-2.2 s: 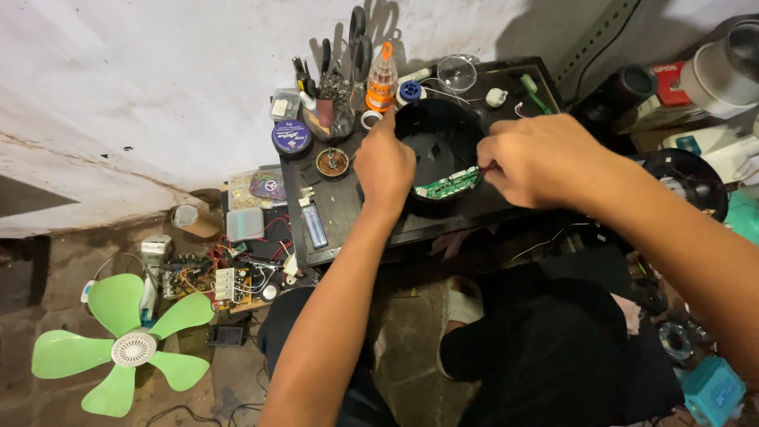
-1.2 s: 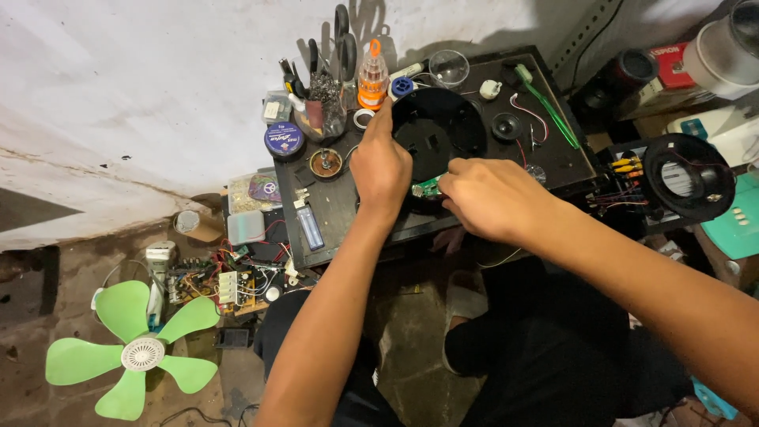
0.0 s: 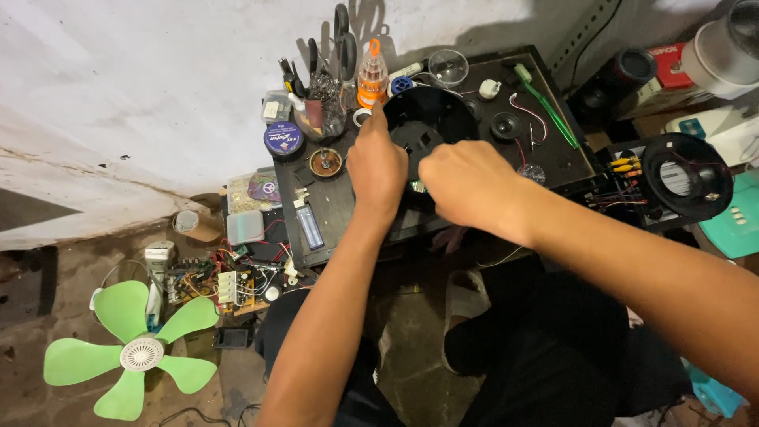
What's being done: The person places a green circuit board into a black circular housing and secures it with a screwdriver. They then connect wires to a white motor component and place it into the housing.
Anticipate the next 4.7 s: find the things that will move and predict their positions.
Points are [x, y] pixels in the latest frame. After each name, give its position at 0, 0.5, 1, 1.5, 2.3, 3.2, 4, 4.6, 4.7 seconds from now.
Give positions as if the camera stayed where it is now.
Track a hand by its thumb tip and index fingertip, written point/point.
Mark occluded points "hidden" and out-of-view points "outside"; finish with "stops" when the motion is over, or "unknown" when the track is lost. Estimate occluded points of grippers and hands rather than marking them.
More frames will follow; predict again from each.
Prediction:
black circular housing: [429, 133] [414, 129] [412, 129] [411, 124] [411, 124] [424, 118] stops
left hand: [379, 143]/[375, 103] [375, 150]/[367, 109] [374, 150]/[366, 110] [375, 149]/[364, 112] [370, 149]/[362, 115] [415, 131]/[400, 91] stops
right hand: [450, 183]/[449, 189] [449, 168]/[446, 173] [442, 166]/[448, 173] [434, 173]/[439, 171] [441, 168]/[444, 175] [439, 170]/[438, 170] [443, 162]/[444, 172] [451, 163]/[455, 169] [454, 165]/[453, 169]

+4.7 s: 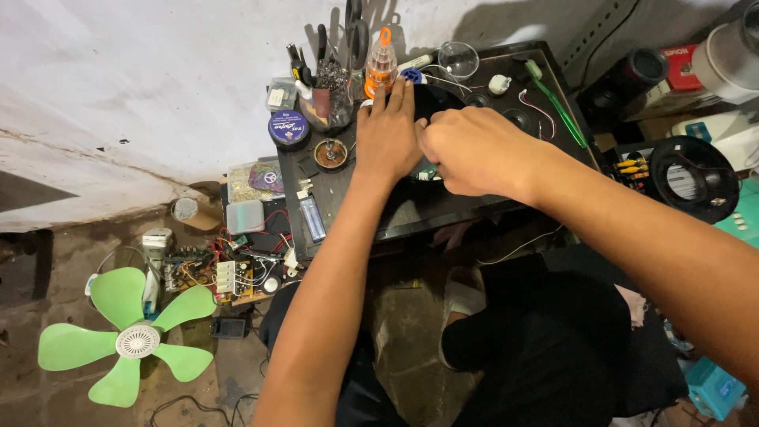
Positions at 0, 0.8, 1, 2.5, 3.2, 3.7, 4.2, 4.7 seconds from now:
right hand: [464, 161]/[463, 164] [451, 164]/[452, 172] [452, 169]/[452, 173] [461, 160]/[450, 168] [439, 167]/[448, 164] [443, 165]/[450, 166] stops

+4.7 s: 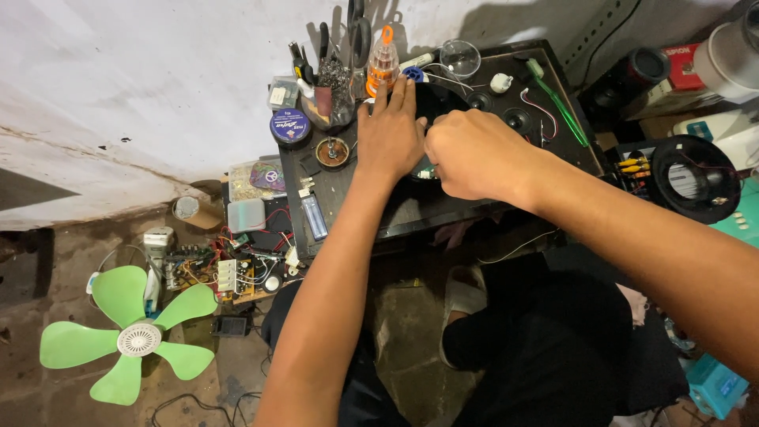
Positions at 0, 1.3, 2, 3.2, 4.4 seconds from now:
black circular housing: [429, 110] [432, 109] [433, 124] stops
green circuit board: [427, 173] [427, 173] [449, 158] stops
small screwdriver: hidden hidden [485, 116] [487, 127] [477, 130]
left hand: [423, 120]/[409, 80] [423, 119]/[408, 80] [453, 128]/[407, 77] [456, 141]/[407, 77] [456, 141]/[407, 76]
right hand: [449, 161]/[457, 169] [448, 162]/[464, 168] [498, 125]/[492, 114] [494, 135]/[489, 128] [487, 133]/[485, 130]

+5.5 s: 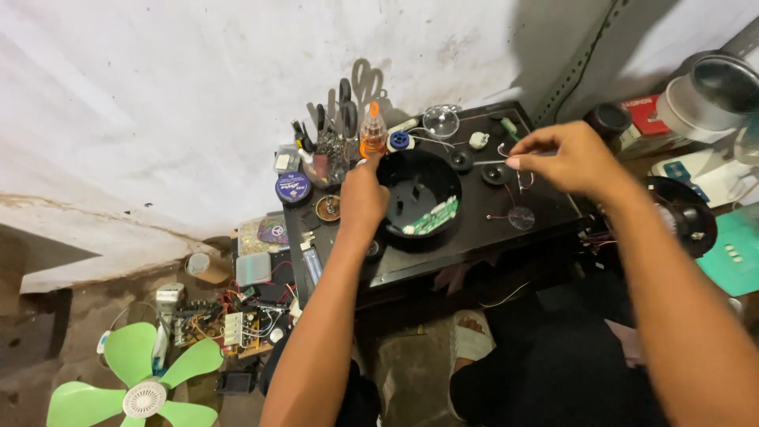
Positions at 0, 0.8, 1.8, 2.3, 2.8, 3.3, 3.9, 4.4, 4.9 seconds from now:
small screwdriver: [508, 160] hidden [484, 214] stops
white motor with wires: [479, 140] [479, 140] [492, 128] [456, 151] [424, 186] [416, 203] stops
left hand: [372, 185]/[380, 156] [378, 185]/[395, 165] [392, 172]/[389, 160] [413, 139]/[419, 138] [403, 145]/[412, 157] [407, 177]/[406, 168] [406, 172]/[403, 163] [405, 171]/[401, 160] [389, 178]/[361, 145]
right hand: [515, 166]/[514, 154] [466, 182]/[470, 180] [490, 144]/[494, 122] [453, 167]/[451, 139] [429, 197]/[418, 177] [424, 214]/[416, 197] [420, 215]/[414, 201] [423, 218]/[415, 198] [462, 174]/[467, 155]

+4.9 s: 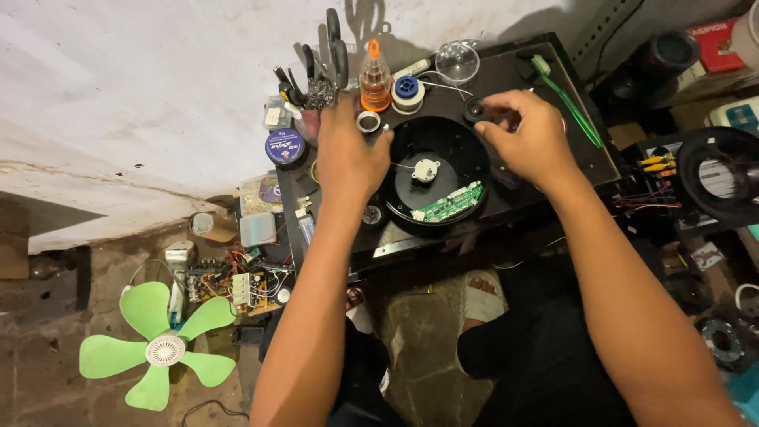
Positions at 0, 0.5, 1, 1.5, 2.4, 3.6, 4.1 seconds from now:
small white board with red-white cable: [548, 135] [548, 135] [548, 135] [550, 133] [549, 125] [455, 157] [447, 164]
left hand: [391, 138]/[357, 98] [408, 166]/[365, 137] [417, 171]/[382, 141] [409, 147]/[368, 128] [389, 131]/[352, 119] [394, 146]/[392, 131] [408, 135]/[406, 93]
right hand: [479, 131]/[486, 107] [441, 158]/[458, 133] [440, 157]/[459, 138] [548, 118]/[549, 108] [544, 142]/[552, 120] [460, 170]/[451, 143] [448, 178]/[439, 154]

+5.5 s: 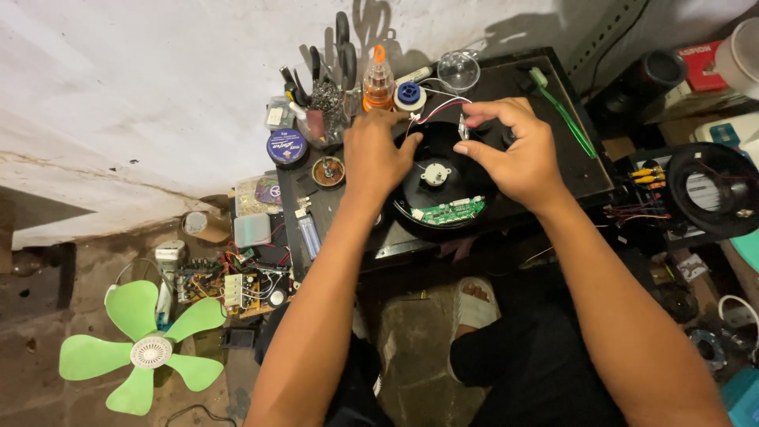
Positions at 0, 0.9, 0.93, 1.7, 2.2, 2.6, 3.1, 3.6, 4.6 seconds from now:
small white board with red-white cable: [463, 127] [480, 120] [479, 120] [469, 140] [466, 148] [518, 122] [556, 139] [540, 155] hidden
left hand: [415, 138]/[406, 119] [411, 134]/[410, 127] [411, 134]/[411, 126] [410, 131]/[411, 124] [409, 133]/[411, 120] [416, 134]/[420, 123] [423, 135]/[427, 130] [415, 137]/[421, 133] [449, 159]/[452, 154]
right hand: [454, 146]/[466, 110] [469, 142]/[480, 109] [470, 144]/[479, 110] [464, 157]/[467, 131] [466, 164]/[461, 137] [513, 139]/[521, 113] [547, 157]/[561, 140] [543, 168]/[544, 157] [513, 134]/[515, 118]

